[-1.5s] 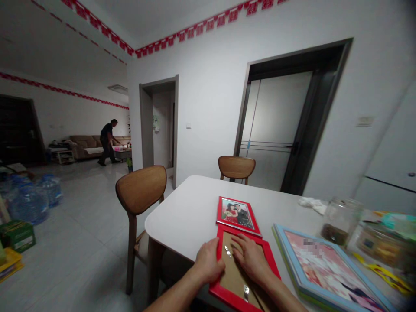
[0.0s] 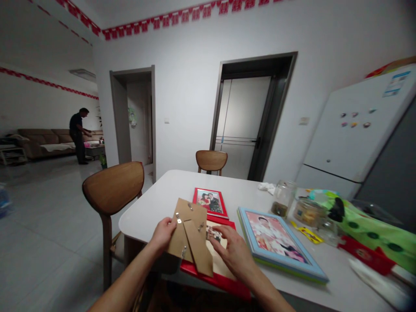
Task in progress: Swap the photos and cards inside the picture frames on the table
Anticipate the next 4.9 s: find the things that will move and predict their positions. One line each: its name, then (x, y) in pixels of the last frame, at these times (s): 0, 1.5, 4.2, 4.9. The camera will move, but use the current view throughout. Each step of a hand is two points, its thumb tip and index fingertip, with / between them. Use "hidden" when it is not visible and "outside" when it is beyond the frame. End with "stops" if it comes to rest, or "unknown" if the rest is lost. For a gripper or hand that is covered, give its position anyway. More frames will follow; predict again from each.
red picture frame: (218, 257) (218, 247) (220, 253) (221, 255)
brown frame backing board: (191, 234) (162, 232) stops
purple wedding photo card with cream back: (220, 251) (205, 220) (186, 232) (223, 244)
left hand: (178, 221)/(177, 227) (202, 246)/(206, 221) (175, 246)/(186, 234) (199, 248)/(193, 232)
right hand: (215, 239)/(212, 230) (232, 244)/(237, 232) (284, 249)/(277, 236) unknown

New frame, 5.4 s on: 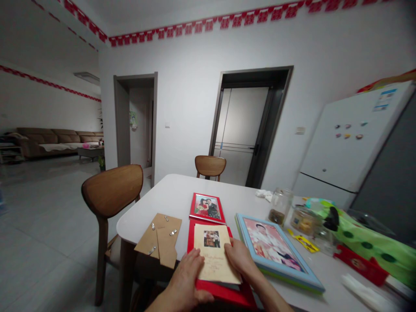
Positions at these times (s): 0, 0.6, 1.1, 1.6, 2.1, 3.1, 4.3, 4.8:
red picture frame: (216, 259) (214, 259) (213, 256) (213, 256) (213, 256) (208, 255) (210, 257) (208, 254)
brown frame backing board: (161, 237) (161, 237) (162, 237) (199, 224) (218, 253) (209, 256) (210, 258) (208, 250)
left hand: (212, 303)/(205, 260) (209, 304)/(206, 266) (141, 257)/(147, 238) (175, 242)/(183, 230) (205, 274)/(210, 258) (202, 297)/(199, 279) (202, 292)/(200, 262) (202, 290)/(201, 268)
right hand: (228, 244)/(222, 244) (225, 248)/(228, 251) (227, 251)/(229, 247) (207, 236)/(205, 220) (240, 280)/(228, 259) (230, 290)/(222, 265) (226, 253)/(221, 257) (207, 286)/(200, 287)

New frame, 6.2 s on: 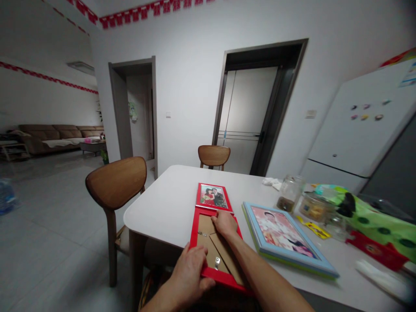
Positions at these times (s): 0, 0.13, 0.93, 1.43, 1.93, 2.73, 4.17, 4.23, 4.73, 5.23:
red picture frame: (217, 246) (217, 247) (246, 221) (288, 230) stops
purple wedding photo card with cream back: hidden hidden (247, 218) (286, 228) stops
red picture frame: (214, 197) (214, 197) (214, 197) (214, 197) (217, 196) (215, 206) (217, 245) stops
left hand: (212, 287)/(208, 251) (217, 295)/(213, 256) (229, 216)/(217, 202) (269, 236)/(264, 218) (225, 218)/(220, 204) (211, 229)/(205, 207) (206, 279)/(203, 258) (206, 279)/(202, 252) (206, 278)/(205, 251) (207, 279)/(205, 247)
right hand: (213, 216)/(215, 218) (213, 214)/(214, 218) (263, 227)/(253, 223) (305, 228)/(303, 230) (261, 220)/(256, 212) (233, 234)/(231, 220) (220, 244)/(215, 238) (226, 241)/(221, 235) (231, 234)/(227, 239) (198, 230)/(198, 229)

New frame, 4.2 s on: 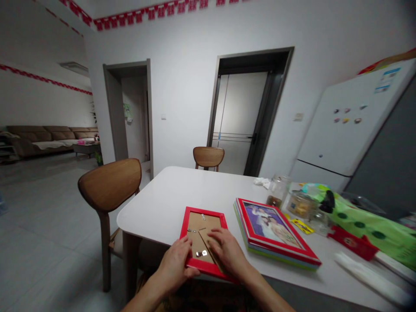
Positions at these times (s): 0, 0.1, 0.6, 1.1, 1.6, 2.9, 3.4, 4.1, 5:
brown frame backing board: (206, 240) (207, 239) (206, 240) (203, 236) (200, 237) (176, 226) (188, 223) (160, 222) (151, 224)
left hand: (197, 274)/(194, 255) (197, 274)/(194, 249) (196, 273)/(196, 248) (197, 273)/(197, 244) (197, 274)/(195, 248) (167, 225)/(168, 216) (179, 227)/(176, 220) (154, 221)/(154, 216) (201, 259)/(201, 245)
right hand: (211, 241)/(206, 235) (217, 237)/(212, 232) (222, 231)/(218, 236) (190, 228)/(190, 227) (199, 219)/(199, 217) (206, 227)/(206, 219) (204, 234)/(204, 223) (210, 237)/(210, 229) (227, 240)/(228, 222)

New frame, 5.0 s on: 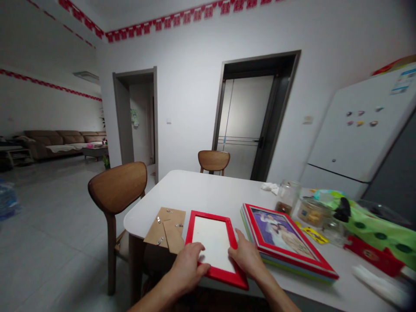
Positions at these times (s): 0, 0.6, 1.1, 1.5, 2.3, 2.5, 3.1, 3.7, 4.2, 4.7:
brown frame backing board: (167, 229) (167, 229) (167, 229) (167, 229) (167, 229) (167, 229) (167, 229) (167, 229) (159, 225) (188, 239)
photo of couple in red dress and dark suit: (212, 244) (206, 220) (182, 237) (184, 238) (198, 225) (211, 230) (209, 241) (206, 243) (203, 236) (203, 236)
left hand: (207, 267)/(207, 252) (206, 242)/(211, 223) (169, 246)/(168, 232) (177, 264)/(184, 240) (188, 229)/(191, 226) (197, 236)/(194, 226) (203, 273)/(200, 248) (195, 271)/(197, 248) (154, 244)/(158, 230) (195, 259)/(197, 244)
right hand: (234, 248)/(235, 229) (226, 234)/(225, 231) (233, 249)/(232, 245) (228, 249)/(225, 239) (212, 232)/(207, 230) (226, 229)/(222, 222) (224, 232)/(218, 224) (220, 236)/(226, 235) (167, 243)/(171, 232) (215, 258)/(212, 245)

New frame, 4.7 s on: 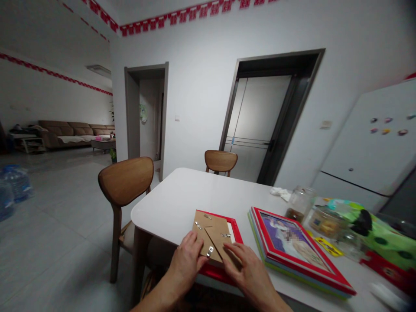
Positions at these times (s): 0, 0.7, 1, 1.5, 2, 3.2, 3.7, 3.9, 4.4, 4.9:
red picture frame: (222, 247) (217, 243) (218, 243) (218, 243) (218, 244) (217, 247) (218, 249) (218, 249) (217, 243) (214, 230)
brown frame backing board: (213, 237) (224, 241) (225, 242) (227, 242) (224, 244) (216, 243) (215, 245) (215, 245) (222, 242) hidden
left hand: (202, 257)/(205, 242) (212, 277)/(210, 257) (211, 275)/(208, 248) (209, 274)/(208, 254) (207, 276)/(206, 256) (206, 280)/(209, 250) (205, 286)/(206, 254) (205, 285)/(205, 251) (216, 272)/(223, 251) (196, 235)/(186, 224)
right hand: (224, 258)/(221, 245) (223, 262)/(216, 252) (217, 268)/(212, 264) (218, 271)/(211, 256) (229, 241)/(228, 246) (203, 235)/(198, 238) (212, 220)/(213, 223) (214, 219)/(214, 221) (241, 224)/(237, 221) (230, 232)/(232, 224)

